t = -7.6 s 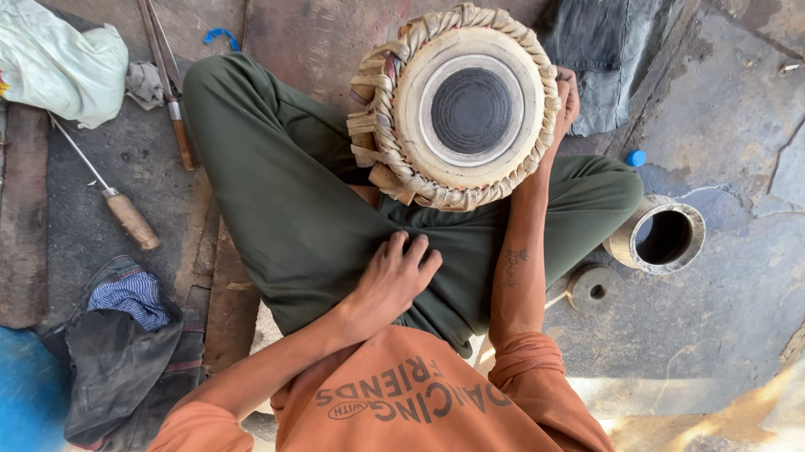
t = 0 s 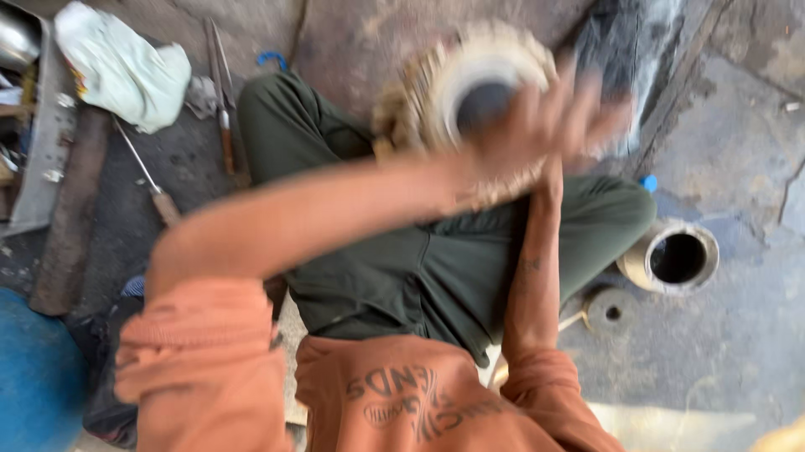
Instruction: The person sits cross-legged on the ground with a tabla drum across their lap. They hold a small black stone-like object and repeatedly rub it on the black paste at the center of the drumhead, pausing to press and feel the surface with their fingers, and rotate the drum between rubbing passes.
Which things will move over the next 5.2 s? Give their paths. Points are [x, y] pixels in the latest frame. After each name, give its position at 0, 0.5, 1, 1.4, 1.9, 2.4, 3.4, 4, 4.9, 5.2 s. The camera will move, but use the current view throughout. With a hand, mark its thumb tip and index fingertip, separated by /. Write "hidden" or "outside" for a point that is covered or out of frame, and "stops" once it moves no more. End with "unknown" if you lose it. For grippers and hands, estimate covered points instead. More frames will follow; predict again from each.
tabla drum with black-centered head: [470, 116] [480, 121] [485, 151] [485, 150] [477, 122] stops
small black polishing stone: hidden hidden [470, 80] [461, 74] [437, 72] [439, 70] [440, 70] [444, 70] [435, 71] [434, 71]
left hand: [590, 82]/[587, 81] [502, 19]/[485, 35] [511, 47]/[496, 37] [508, 45]/[482, 48] [486, 39]/[459, 54] [487, 36]/[469, 43] [485, 37]/[467, 61] [490, 35]/[473, 59] [480, 40]/[458, 67] [476, 40]/[461, 58]
right hand: [540, 95]/[554, 61] [546, 113]/[547, 86] [537, 142]/[539, 120] [556, 133]/[567, 112] [447, 244]/[487, 202] [433, 253]/[488, 188] [458, 222]/[487, 165] [452, 247]/[485, 177] [471, 255]/[487, 174] [471, 257]/[494, 169]

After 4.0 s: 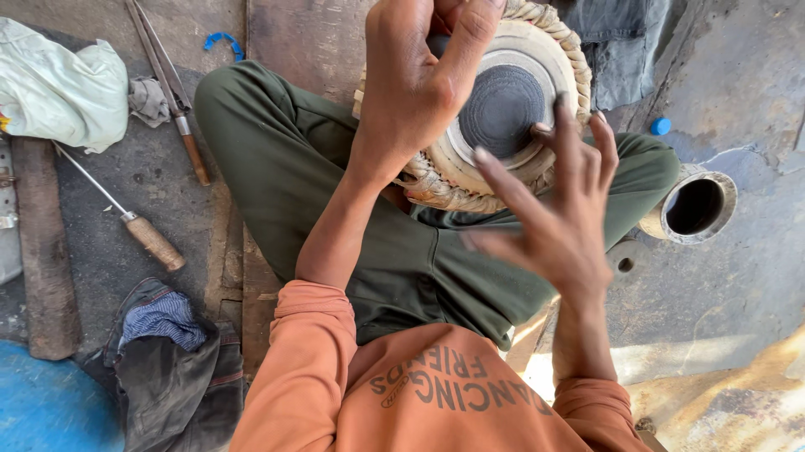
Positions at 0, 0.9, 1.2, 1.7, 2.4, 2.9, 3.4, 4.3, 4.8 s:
tabla drum with black-centered head: [485, 110] [485, 110] [485, 110] [485, 110] [500, 58] [510, 50] [510, 45] [514, 56] [469, 103]
small black polishing stone: [436, 44] [425, 45] [424, 46] [408, 117] hidden hidden hidden hidden hidden
left hand: outside/[469, 24] [477, 1]/[452, 36] [473, 2]/[455, 25] [424, 26]/[405, 56] [459, 137]/[417, 92] [471, 133]/[435, 87] [472, 130]/[437, 81] [477, 161]/[449, 121] [431, 194]/[401, 156]
right hand: [463, 235]/[492, 156] [482, 237]/[493, 152] [484, 242]/[505, 155] [464, 211]/[571, 131] [522, 102]/[632, 51] [547, 77]/[639, 31] [554, 69]/[642, 19] [560, 86]/[625, 41] [573, 194]/[626, 108]

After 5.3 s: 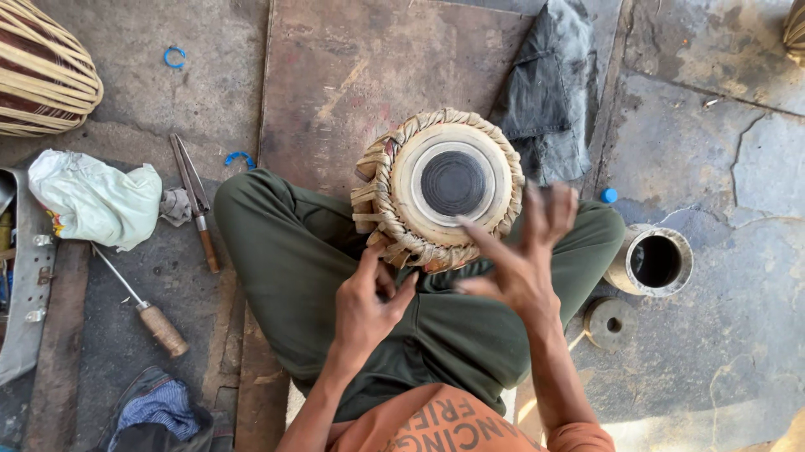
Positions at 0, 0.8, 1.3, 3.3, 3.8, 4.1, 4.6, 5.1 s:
tabla drum with black-centered head: [440, 188] [429, 187] [436, 196] [443, 165] [406, 143] [404, 140] [422, 163] [430, 178]
left hand: [413, 276]/[389, 239] [387, 218]/[359, 201] [473, 111]/[489, 92] [510, 113]/[541, 91] unknown
right hand: [453, 288]/[472, 221] [432, 257]/[426, 219] [520, 169]/[496, 136] [518, 170]/[510, 158] [498, 154]/[484, 132] [492, 148]/[475, 130] [496, 178]/[485, 154] [507, 203]/[486, 188]

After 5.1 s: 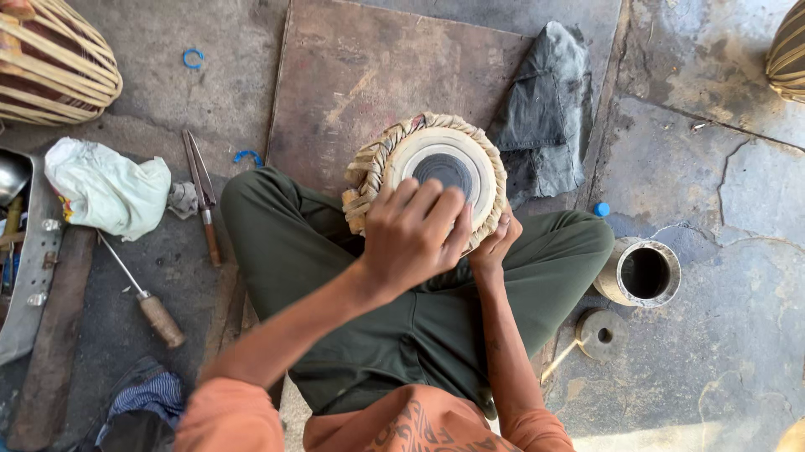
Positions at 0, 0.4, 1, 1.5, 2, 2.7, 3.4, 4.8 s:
left hand: [462, 196]/[449, 199] [413, 239]/[376, 223] [433, 264]/[400, 238] [428, 265]/[396, 234] [424, 267]/[395, 236] [418, 268]/[386, 233] stops
right hand: [503, 213]/[484, 198] [525, 226]/[562, 200] [448, 273]/[486, 200] [449, 268]/[464, 213] [435, 259]/[448, 224] [431, 254]/[473, 201] [458, 309]/[539, 222] [525, 311]/[600, 229]

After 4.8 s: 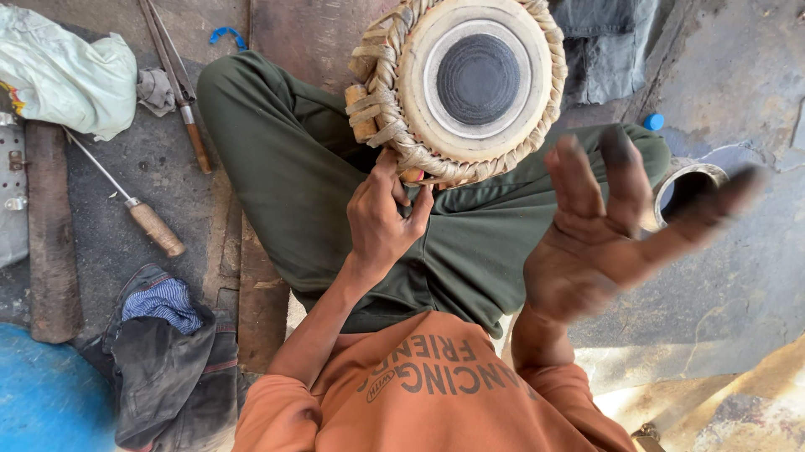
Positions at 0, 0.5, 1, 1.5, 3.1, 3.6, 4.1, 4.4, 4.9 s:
small black polishing stone: hidden hidden hidden hidden [404, 275] [288, 252] [289, 250] [294, 249] [288, 252]
left hand: [427, 186]/[395, 143] [424, 188]/[394, 145] [419, 186]/[389, 146] [422, 185]/[392, 146] [427, 254]/[425, 251] [303, 225]/[299, 229] stops
right hand: [553, 265]/[669, 175] [562, 298]/[590, 174] [464, 220]/[479, 146] [453, 188]/[478, 136] unknown

